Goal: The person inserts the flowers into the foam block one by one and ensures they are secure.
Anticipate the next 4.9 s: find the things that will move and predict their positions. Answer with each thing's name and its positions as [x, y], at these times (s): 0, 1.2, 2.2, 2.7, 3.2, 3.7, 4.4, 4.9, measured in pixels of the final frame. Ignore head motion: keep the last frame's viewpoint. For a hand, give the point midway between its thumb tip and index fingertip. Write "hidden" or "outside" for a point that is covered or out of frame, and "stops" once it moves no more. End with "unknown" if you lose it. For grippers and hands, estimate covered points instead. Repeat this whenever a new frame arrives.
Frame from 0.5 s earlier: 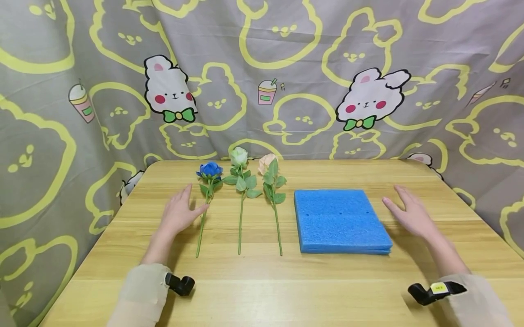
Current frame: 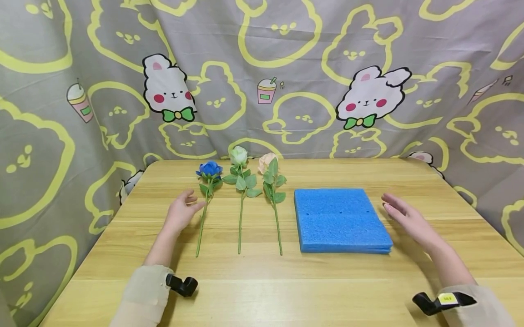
blue artificial rose: [207, 198] [209, 198] [209, 182] [232, 172] [258, 160] [289, 156] [339, 148] [367, 143]
left hand: [197, 197] [206, 214] [209, 204] [231, 198] [256, 190] [290, 191] [338, 184] [361, 184]
right hand: [388, 201] [382, 215] [381, 222] stops

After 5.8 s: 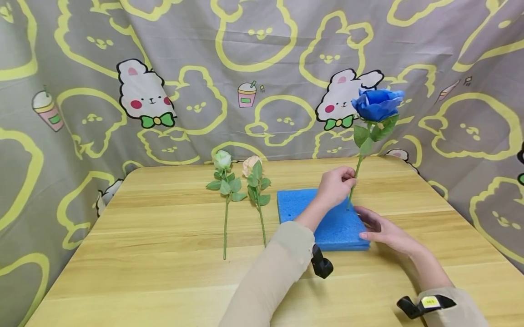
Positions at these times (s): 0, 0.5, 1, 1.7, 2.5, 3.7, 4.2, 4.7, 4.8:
blue artificial rose: [366, 143] [367, 146] [368, 149] [370, 157] stops
left hand: [359, 179] [359, 181] [360, 184] [358, 194] [358, 195] [313, 179] [271, 175] [231, 186] [227, 189]

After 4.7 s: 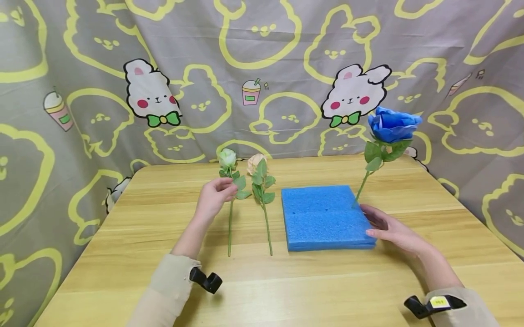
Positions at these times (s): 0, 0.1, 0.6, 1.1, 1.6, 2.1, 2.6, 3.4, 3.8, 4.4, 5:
pale green artificial rose: [232, 194] [232, 194] [232, 194] [232, 194] [232, 194] [233, 197] [234, 196] [239, 170] [255, 155] [277, 133] [312, 122]
left hand: [235, 183] [231, 186] [226, 200] [230, 205] [229, 206] [231, 210] [232, 213] [241, 195] [259, 187] [285, 171] [316, 171]

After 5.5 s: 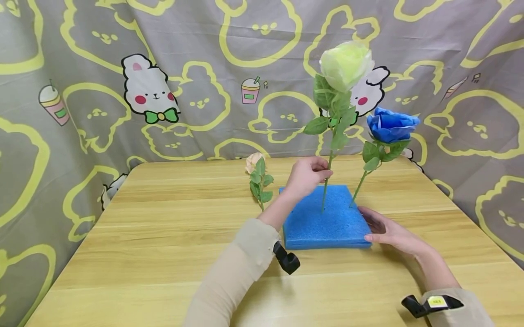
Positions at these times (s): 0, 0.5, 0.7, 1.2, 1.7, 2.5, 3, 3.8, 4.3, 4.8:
pale green artificial rose: [335, 122] [337, 125] [336, 130] [336, 135] [340, 140] stops
left hand: [333, 171] [334, 171] [334, 174] [333, 182] [333, 186] [331, 188] [300, 181] [261, 199] [265, 208] [265, 212]

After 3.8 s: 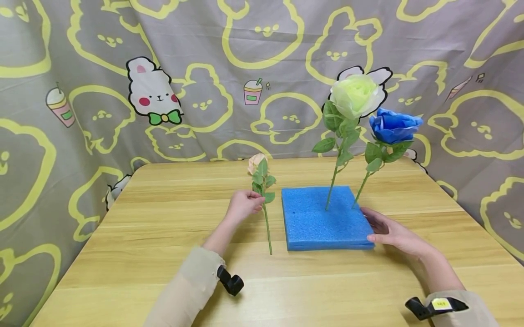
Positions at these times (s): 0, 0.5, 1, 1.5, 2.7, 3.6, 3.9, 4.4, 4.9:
peach artificial rose: [264, 195] [264, 195] [264, 196] [262, 194] [272, 175] [274, 158] [282, 152] [290, 136] [293, 138]
left hand: [264, 200] [267, 209] [267, 213] [263, 211] [263, 197] [275, 191] [281, 188] [292, 179] [296, 178]

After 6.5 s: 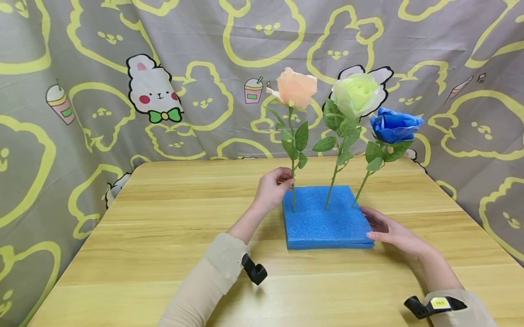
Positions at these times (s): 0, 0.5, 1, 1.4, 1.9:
peach artificial rose: [293, 137] [298, 141] [299, 144] [301, 148] [298, 152]
left hand: [296, 179] [297, 186] [298, 189] [299, 195] [297, 197]

